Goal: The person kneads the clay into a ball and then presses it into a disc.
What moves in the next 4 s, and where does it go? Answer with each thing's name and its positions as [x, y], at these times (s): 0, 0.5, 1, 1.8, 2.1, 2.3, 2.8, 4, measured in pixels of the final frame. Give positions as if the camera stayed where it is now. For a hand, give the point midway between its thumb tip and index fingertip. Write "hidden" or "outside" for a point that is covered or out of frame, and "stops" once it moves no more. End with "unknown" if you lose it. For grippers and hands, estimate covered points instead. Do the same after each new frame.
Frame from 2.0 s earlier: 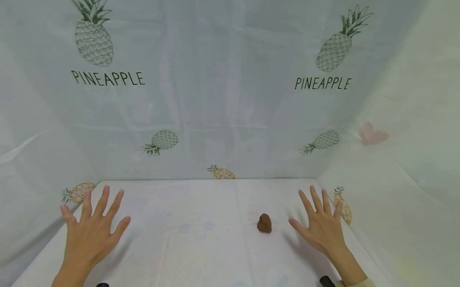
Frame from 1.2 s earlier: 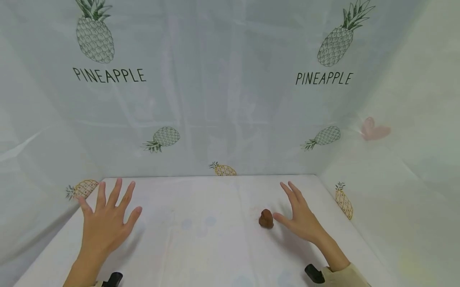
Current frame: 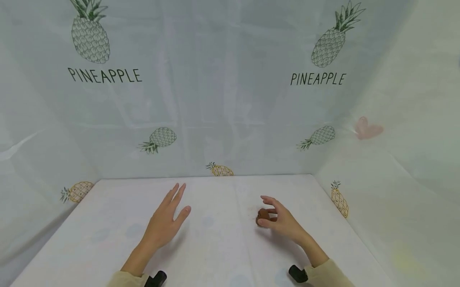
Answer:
brown clay lump: [263, 218] [263, 218] [263, 217] [260, 193] [248, 189] [240, 186] [222, 185] [218, 197]
left hand: [187, 198] [201, 202] [204, 201] [205, 191] [200, 178] [197, 171] [196, 163] [199, 163]
right hand: [261, 212] [260, 217] [260, 220] [257, 194] [246, 188] [239, 184] [222, 181] [220, 182]

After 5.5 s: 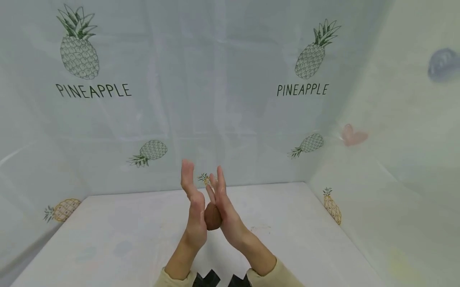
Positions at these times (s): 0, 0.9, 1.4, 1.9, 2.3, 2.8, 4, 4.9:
brown clay lump: [213, 216] [214, 214] [214, 219] [212, 221] [197, 223] [215, 223] [212, 223] [221, 221]
left hand: [188, 178] [194, 182] [199, 187] [199, 191] [177, 183] [197, 192] [198, 192] [205, 193]
right hand: [221, 177] [226, 178] [235, 177] [223, 183] [215, 189] [227, 181] [220, 184] [235, 175]

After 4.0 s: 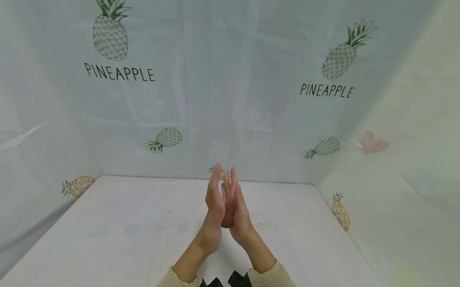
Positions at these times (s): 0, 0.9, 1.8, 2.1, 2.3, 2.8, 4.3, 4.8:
brown clay lump: [228, 216] [237, 215] [237, 213] [231, 212] [215, 213] [237, 211] [213, 211] [235, 209]
left hand: [218, 183] [223, 185] [223, 183] [218, 180] [201, 172] [223, 183] [198, 172] [223, 183]
right hand: [237, 178] [255, 171] [255, 171] [241, 174] [227, 180] [254, 171] [226, 180] [250, 170]

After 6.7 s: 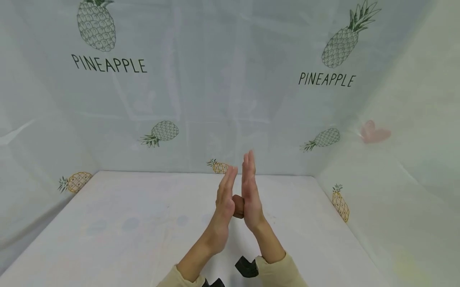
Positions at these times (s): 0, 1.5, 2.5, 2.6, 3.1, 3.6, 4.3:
brown clay lump: [238, 206] [211, 208] [218, 208] [219, 208] [234, 208] [216, 208] [224, 211]
left hand: [229, 182] [195, 166] [206, 171] [205, 170] [224, 180] [200, 168] [212, 175]
right hand: [252, 164] [224, 176] [231, 172] [231, 172] [247, 165] [232, 172] [235, 171]

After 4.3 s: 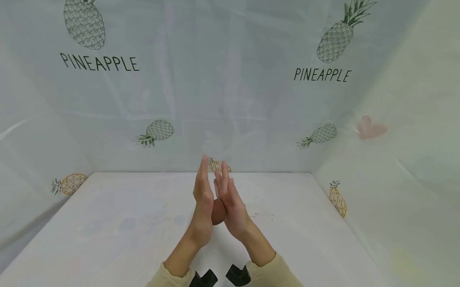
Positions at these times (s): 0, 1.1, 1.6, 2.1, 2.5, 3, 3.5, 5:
brown clay lump: [218, 211] [215, 211] [212, 210] [219, 209] [214, 208] [234, 208] [214, 207] [229, 208]
left hand: [205, 175] [201, 172] [198, 168] [210, 174] [201, 169] [226, 182] [200, 169] [213, 179]
right hand: [229, 170] [224, 171] [228, 172] [232, 167] [231, 170] [252, 161] [230, 169] [252, 162]

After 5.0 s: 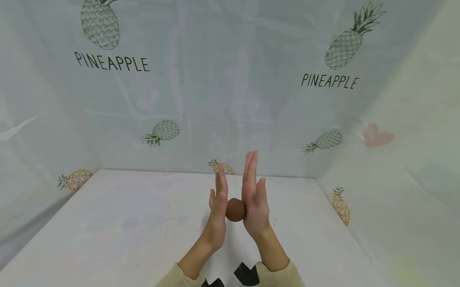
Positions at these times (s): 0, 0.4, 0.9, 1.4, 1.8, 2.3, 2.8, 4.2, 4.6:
brown clay lump: [235, 210] [219, 211] [230, 211] [213, 212] [231, 211] [221, 214] [224, 212] [226, 216] [208, 214]
left hand: [219, 180] [201, 172] [215, 178] [195, 169] [216, 178] [203, 173] [208, 176] [213, 179] [189, 169]
right hand: [259, 165] [238, 172] [254, 167] [233, 175] [257, 166] [236, 174] [249, 169] [243, 172] [229, 177]

